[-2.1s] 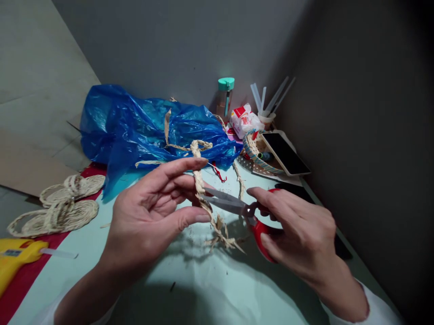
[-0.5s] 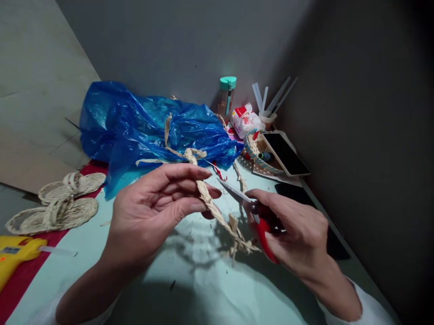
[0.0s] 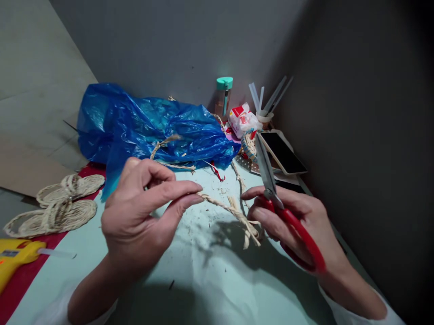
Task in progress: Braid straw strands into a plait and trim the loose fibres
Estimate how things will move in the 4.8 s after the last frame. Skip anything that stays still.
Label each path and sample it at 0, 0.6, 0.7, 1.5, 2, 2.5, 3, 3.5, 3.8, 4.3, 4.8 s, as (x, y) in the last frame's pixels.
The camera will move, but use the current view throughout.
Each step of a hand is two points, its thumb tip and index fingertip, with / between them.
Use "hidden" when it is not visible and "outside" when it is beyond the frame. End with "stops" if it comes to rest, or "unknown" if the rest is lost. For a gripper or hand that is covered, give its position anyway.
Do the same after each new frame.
red-handled scissors: (273, 200) (250, 201) (251, 199) (253, 203) (252, 202) (249, 205) (247, 206) (247, 207) (254, 197) (283, 185) (273, 188)
braided straw plait: (212, 200) (213, 196) (212, 199) (199, 184) (200, 186) (209, 192) (210, 194) (212, 193) (212, 191) (219, 197) (226, 203)
left hand: (198, 189)/(202, 189) (207, 193)/(211, 205) (210, 198)/(213, 205) (205, 193)/(197, 189) (206, 194)/(198, 191) (210, 201)/(208, 197) (213, 203)/(211, 200) (213, 205)/(212, 204) (214, 203)/(206, 202) (209, 198)/(214, 200) (221, 205)/(227, 211)
right hand: (249, 209)/(246, 206) (265, 206)/(248, 197) (265, 205)/(248, 194) (264, 200)/(259, 181) (258, 201)/(257, 180) (257, 202)/(255, 184) (255, 204)/(251, 186) (259, 200)/(251, 190) (265, 198)/(253, 187) (260, 191)/(260, 188) (247, 199)/(248, 192)

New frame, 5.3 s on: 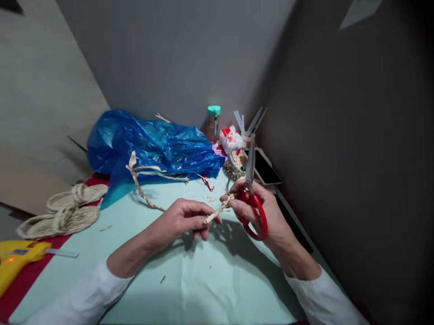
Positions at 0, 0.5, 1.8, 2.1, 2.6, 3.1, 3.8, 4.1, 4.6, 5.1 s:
red-handled scissors: (249, 189) (289, 112) (228, 133) (226, 136) (229, 136) (232, 137) (310, 73) (318, 72) (339, 48) (343, 52)
braided straw plait: (214, 216) (234, 157) (200, 113) (198, 116) (199, 116) (196, 107) (241, 142) (242, 130) (231, 133) (243, 146)
left hand: (216, 219)/(219, 224) (247, 164)/(245, 177) (200, 128)/(218, 130) (199, 129)/(217, 117) (198, 129)/(216, 121) (204, 126)/(221, 113) (233, 151)/(254, 162) (232, 142)/(242, 161) (223, 146)/(237, 134) (230, 151)/(234, 163)
right hand: (228, 203)/(235, 193) (254, 124)/(253, 119) (244, 140)/(224, 114) (239, 139)/(226, 129) (244, 142)/(229, 131) (255, 136)/(234, 131) (269, 110)/(261, 88) (265, 115)/(273, 84) (286, 93)/(283, 85) (290, 87)/(283, 88)

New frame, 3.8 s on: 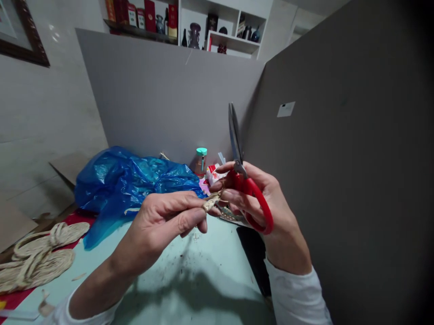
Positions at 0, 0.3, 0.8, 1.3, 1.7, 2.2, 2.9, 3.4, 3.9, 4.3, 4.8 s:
red-handled scissors: (241, 172) (244, 172) (249, 166) (251, 167) (258, 164) (212, 188) (208, 188) (244, 182) (223, 193) (226, 200) (230, 200)
braided straw plait: (210, 203) (211, 195) (205, 197) (212, 205) (197, 182) (174, 175) (175, 180) (177, 175) (183, 179) (179, 181) (176, 181)
left hand: (205, 208)/(218, 215) (206, 202)/(213, 213) (201, 202)/(209, 195) (205, 205)/(208, 213) (193, 188)/(198, 193) (177, 184)/(184, 173) (181, 182)/(189, 189) (179, 180)/(187, 173) (184, 188)/(194, 184) (181, 187)/(188, 180) (180, 187)/(185, 181)
right hand: (222, 189)/(222, 171) (221, 191)/(227, 171) (228, 183)/(232, 172) (229, 182)/(232, 173) (234, 173)/(241, 163) (214, 204)/(210, 177) (224, 192)/(208, 178) (243, 199)/(231, 177) (235, 208)/(218, 183) (244, 206)/(222, 187) (245, 203)/(226, 189)

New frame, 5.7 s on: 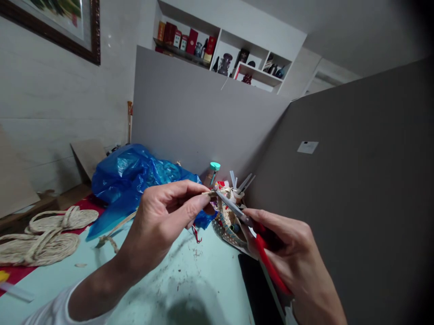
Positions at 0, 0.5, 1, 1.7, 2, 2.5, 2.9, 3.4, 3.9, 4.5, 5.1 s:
red-handled scissors: (249, 223) (250, 225) (247, 224) (261, 218) (262, 220) (242, 212) (243, 211) (243, 214) (288, 208) (272, 224) (262, 220)
braided straw plait: (210, 193) (213, 200) (213, 196) (218, 195) (220, 199) (212, 195) (224, 203) (224, 212) (234, 220) (234, 228) (236, 224)
left hand: (208, 195)/(215, 197) (211, 202)/(220, 206) (211, 199)/(216, 205) (215, 198)/(218, 202) (215, 200)/(219, 202) (215, 206)/(219, 198) (224, 211)/(230, 220) (229, 214)/(229, 235) (230, 221)/(236, 227) (213, 214)/(239, 217) (218, 226)/(246, 223)
right hand: (252, 238)/(238, 220) (267, 236)/(249, 220) (266, 233)/(246, 225) (261, 222)/(253, 215) (255, 229)/(258, 206) (246, 218)/(246, 197) (247, 217)/(245, 196) (255, 219)/(243, 209) (256, 214)/(254, 200) (245, 255)/(247, 222) (233, 239)/(244, 209)

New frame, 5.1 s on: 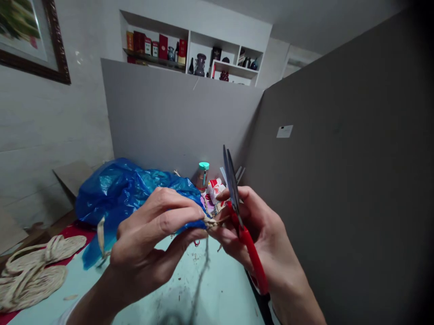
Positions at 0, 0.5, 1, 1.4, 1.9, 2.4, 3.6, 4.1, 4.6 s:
red-handled scissors: (237, 213) (245, 222) (244, 222) (220, 224) (225, 225) (214, 209) (213, 214) (221, 207) (248, 192)
braided straw plait: (210, 222) (206, 235) (215, 207) (201, 215) (194, 205) (186, 203) (191, 206) (196, 210) (219, 212)
left hand: (196, 228)/(213, 220) (190, 239)/(213, 244) (200, 226)/(215, 222) (203, 214)/(206, 221) (197, 210)/(199, 208) (187, 208)/(189, 201) (194, 214)/(196, 212) (198, 217)/(199, 210) (216, 231)/(218, 226)
right hand: (210, 238)/(218, 205) (212, 238)/(216, 221) (220, 218)/(235, 193) (213, 232)/(217, 184) (204, 229)/(209, 188) (212, 222)/(211, 195) (222, 215)/(213, 215) (219, 210)/(216, 205) (222, 217)/(227, 186)

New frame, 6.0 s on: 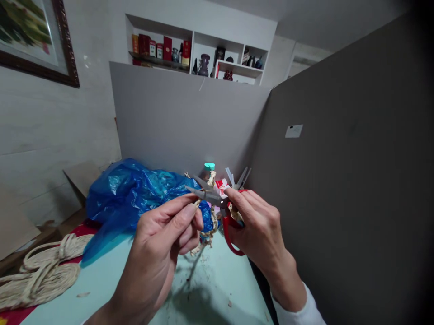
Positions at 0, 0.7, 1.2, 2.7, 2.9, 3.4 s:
red-handled scissors: (223, 203) (275, 188) (263, 186) (275, 181) (232, 195) (224, 200)
braided straw plait: (199, 202) (232, 212) (230, 214) (224, 207) (211, 200) (205, 200)
left hand: (206, 204)/(208, 203) (219, 227)/(236, 219) (226, 221)/(228, 227) (225, 218)/(220, 209) (211, 202)/(214, 195) (203, 201)/(212, 196)
right hand: (232, 207)/(223, 195) (242, 200)/(253, 182) (236, 205)/(245, 185) (248, 191)/(254, 184) (223, 213)/(230, 191) (224, 212)/(220, 188)

